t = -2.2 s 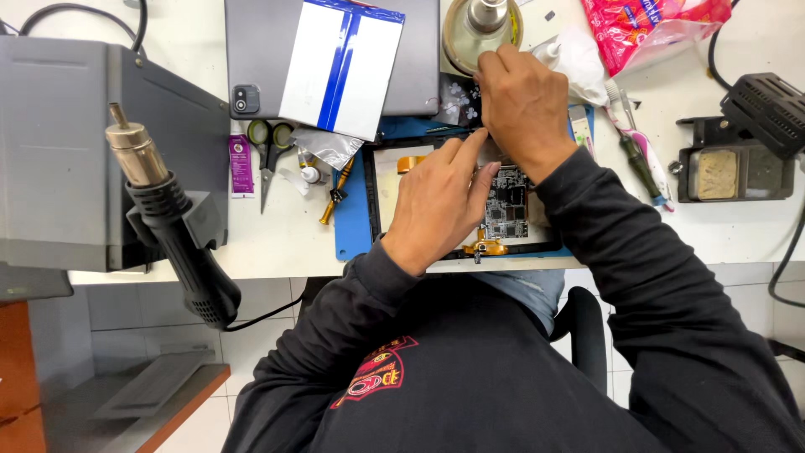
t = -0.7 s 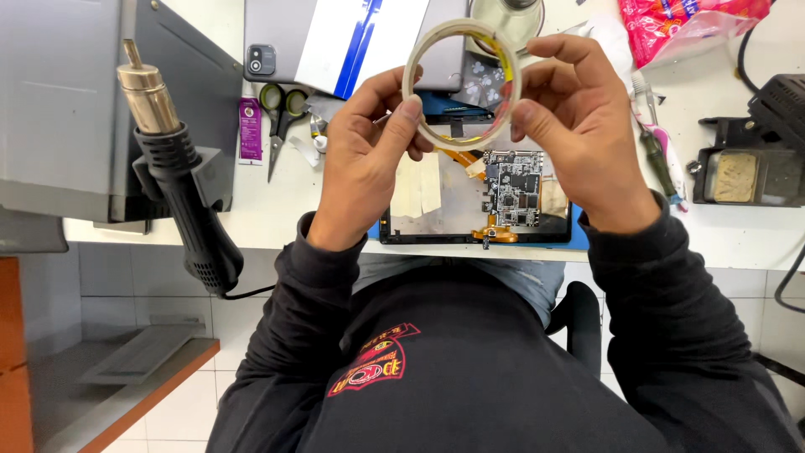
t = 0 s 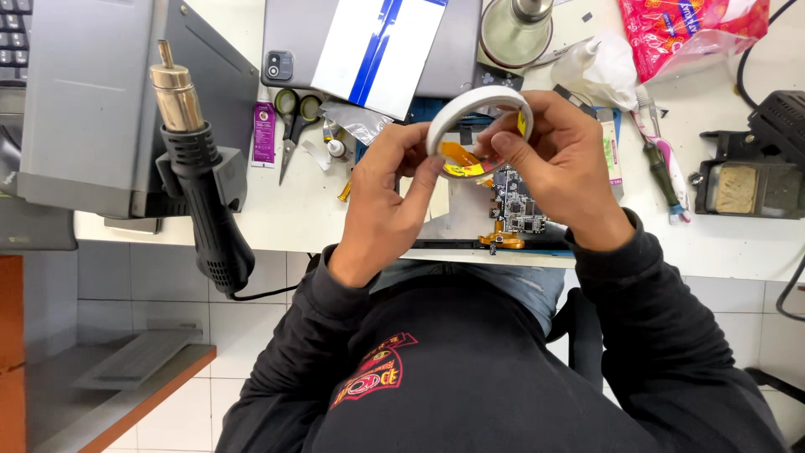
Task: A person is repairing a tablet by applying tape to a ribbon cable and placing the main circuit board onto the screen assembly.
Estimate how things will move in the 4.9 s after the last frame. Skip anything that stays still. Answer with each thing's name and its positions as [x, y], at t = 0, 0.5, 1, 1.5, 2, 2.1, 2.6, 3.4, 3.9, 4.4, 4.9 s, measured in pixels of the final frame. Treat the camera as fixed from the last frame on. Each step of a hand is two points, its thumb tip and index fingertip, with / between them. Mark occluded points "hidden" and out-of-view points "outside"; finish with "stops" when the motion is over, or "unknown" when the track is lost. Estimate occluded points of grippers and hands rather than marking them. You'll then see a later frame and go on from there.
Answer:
roll of white double-sided tape: [479, 132] [481, 151] [489, 180] [493, 171] [494, 174] [493, 177] [453, 186] [490, 165] stops
left hand: [436, 160]/[440, 138] [431, 155]/[432, 98] [453, 174]/[473, 157] [473, 195]/[478, 162] [469, 184]/[465, 170] [470, 187]/[462, 181] [434, 143]/[429, 142] [409, 167]/[398, 159] [410, 170]/[407, 166] [418, 193]/[425, 173] [445, 210]/[429, 173]
right hand: [494, 136]/[495, 110] [482, 189]/[475, 145] [485, 168]/[472, 150] [494, 162]/[485, 157] [491, 159]/[482, 145] [489, 160]/[480, 148] [450, 243]/[445, 125] [453, 176]/[460, 160] [452, 175]/[466, 159] [455, 191]/[465, 157] [457, 197]/[480, 151]

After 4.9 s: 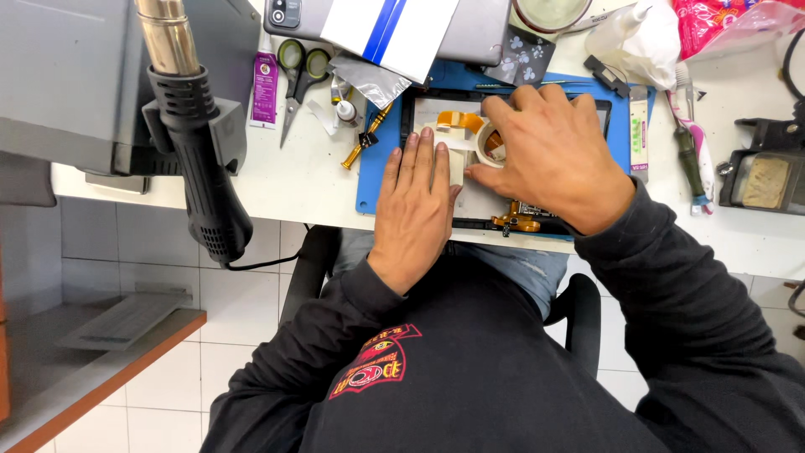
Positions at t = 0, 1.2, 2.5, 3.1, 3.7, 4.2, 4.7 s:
roll of white double-sided tape: [508, 141] [508, 154] [524, 149] [521, 169] [486, 178] [489, 167] [487, 163]
strip of white tape: [450, 143] [445, 142] hidden [434, 138] stops
strip of white tape: hidden hidden hidden hidden [447, 153] [434, 177] [430, 177]
left hand: [458, 185]/[443, 143] [439, 165]/[444, 163] [434, 172]/[454, 140] [524, 170]/[515, 140] [465, 174]/[461, 157] [418, 176]/[415, 193] [419, 171]/[404, 187]
right hand: [472, 172]/[501, 123] [472, 181]/[505, 140] [467, 147]/[467, 149] [537, 140]/[506, 139] [492, 186]/[481, 159] [457, 190]/[481, 188] [461, 186]/[466, 198]

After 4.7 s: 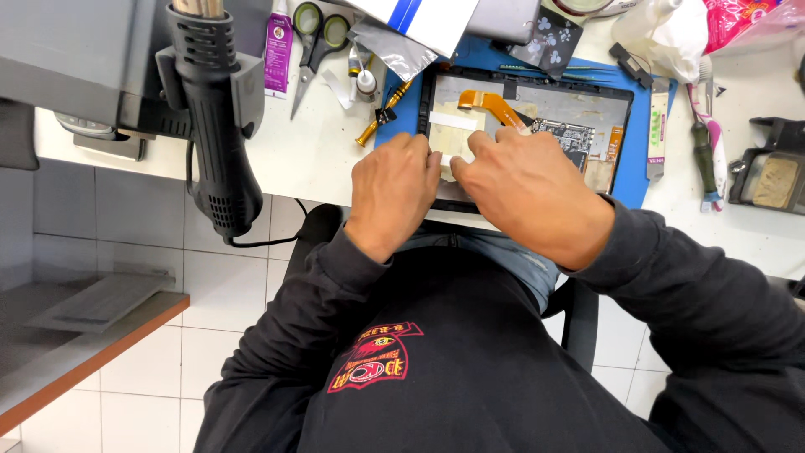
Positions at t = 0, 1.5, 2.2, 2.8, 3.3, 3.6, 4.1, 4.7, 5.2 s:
roll of white double-sided tape: [516, 145] [538, 151] [540, 189] [534, 194] [534, 194] [534, 194] [551, 179] [598, 181] [598, 192]
strip of white tape: [447, 160] [479, 164] [456, 161] hidden hidden hidden hidden [437, 158] [437, 158]
left hand: [434, 154]/[418, 169] [468, 204]/[474, 161] [467, 202]/[474, 161] [451, 208]/[476, 159] [449, 202]/[470, 165] [456, 197]/[470, 167] [523, 206]/[521, 163] [557, 182]/[563, 165] [556, 194]/[552, 205]
right hand: [479, 171]/[484, 184] [508, 167]/[530, 168] [506, 183]/[518, 175] [487, 165]/[502, 175] [481, 174]/[479, 170] [479, 175]/[482, 171] [557, 124]/[568, 143] [600, 138]/[605, 149] [548, 200]/[535, 123]

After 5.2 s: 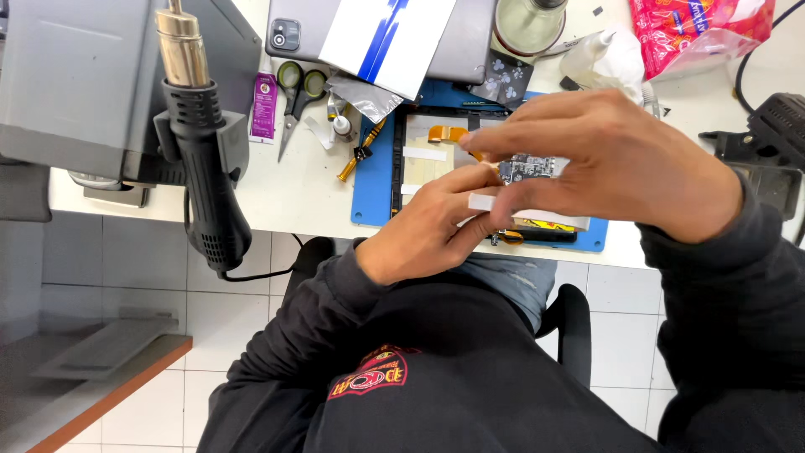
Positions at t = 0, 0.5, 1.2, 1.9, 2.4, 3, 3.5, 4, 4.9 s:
roll of white double-sided tape: [528, 211] [503, 193] [494, 197] [644, 150] [624, 150] [629, 159] stops
green tweezers: [514, 102] [514, 102] [514, 102] [514, 102] [514, 102] [512, 104] [561, 124] [546, 138] [497, 170]
left hand: [505, 215]/[505, 225] [492, 210]/[492, 160] [465, 215]/[479, 207] [531, 180]/[543, 139] [560, 198]/[578, 168] [502, 225]/[509, 205] [467, 211]/[469, 191] [449, 201]/[445, 179] [450, 212]/[437, 182]
right hand: [492, 221]/[473, 156] [529, 185]/[495, 192] [507, 194]/[493, 188] [694, 129]/[692, 104] [611, 111]/[602, 101] [537, 104]/[545, 105] [602, 146]/[594, 132] [508, 177]/[517, 149] [463, 166]/[457, 159]

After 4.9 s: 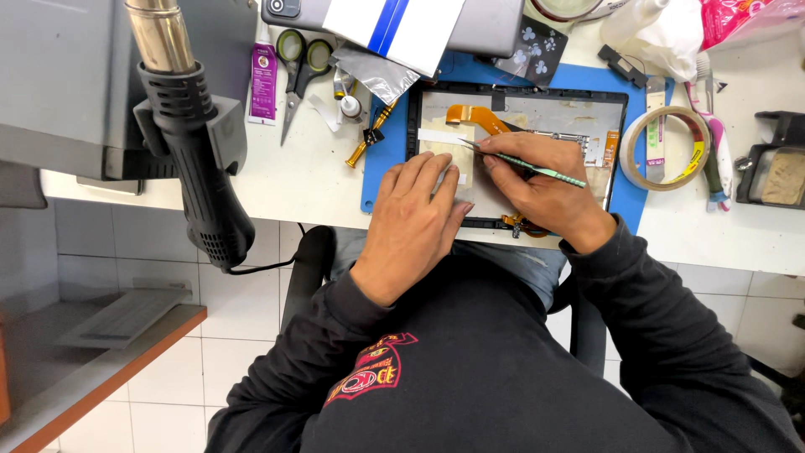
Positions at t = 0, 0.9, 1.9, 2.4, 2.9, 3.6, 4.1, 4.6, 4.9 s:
green tweezers: [526, 164] [584, 146] [654, 129] [646, 128] [616, 132] [601, 137] stops
left hand: [469, 204]/[455, 171] [453, 142]/[453, 154] [451, 134]/[447, 151] [450, 137]/[445, 155] [449, 137]/[445, 155] [444, 136]/[440, 152] [440, 146]/[445, 161] [439, 141]/[449, 153] [429, 130]/[431, 139]
right hand: [486, 155]/[480, 148] [539, 134]/[537, 123] [588, 115]/[589, 107] [582, 118]/[584, 108] [555, 128]/[558, 116] [543, 134]/[544, 124] stops

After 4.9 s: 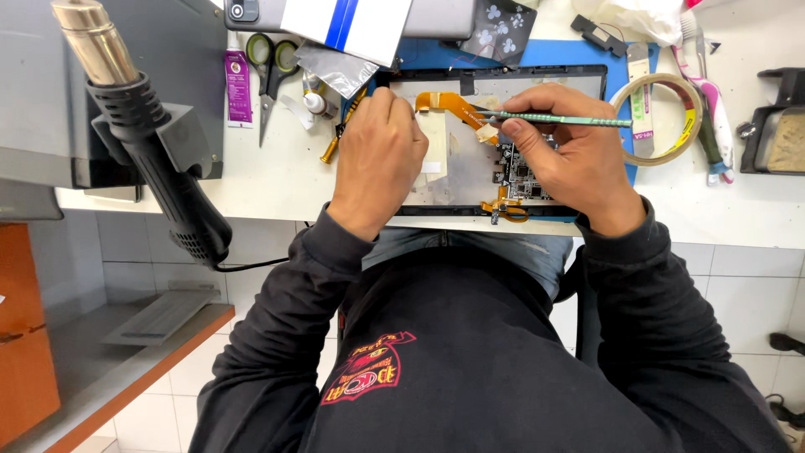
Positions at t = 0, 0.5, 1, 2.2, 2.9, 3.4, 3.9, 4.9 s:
green tweezers: [553, 118] [538, 119] [529, 122] [523, 129] stops
left hand: [401, 121]/[402, 130] [342, 151]/[345, 161] [390, 131]/[382, 121] [429, 173]/[427, 183] [433, 172]/[428, 178] [427, 166]/[424, 173] [426, 171]/[424, 177] [426, 176]/[424, 184]
right hand: [505, 120]/[505, 110] [492, 123]/[490, 112] [483, 122]/[485, 112] [478, 131]/[478, 121] stops

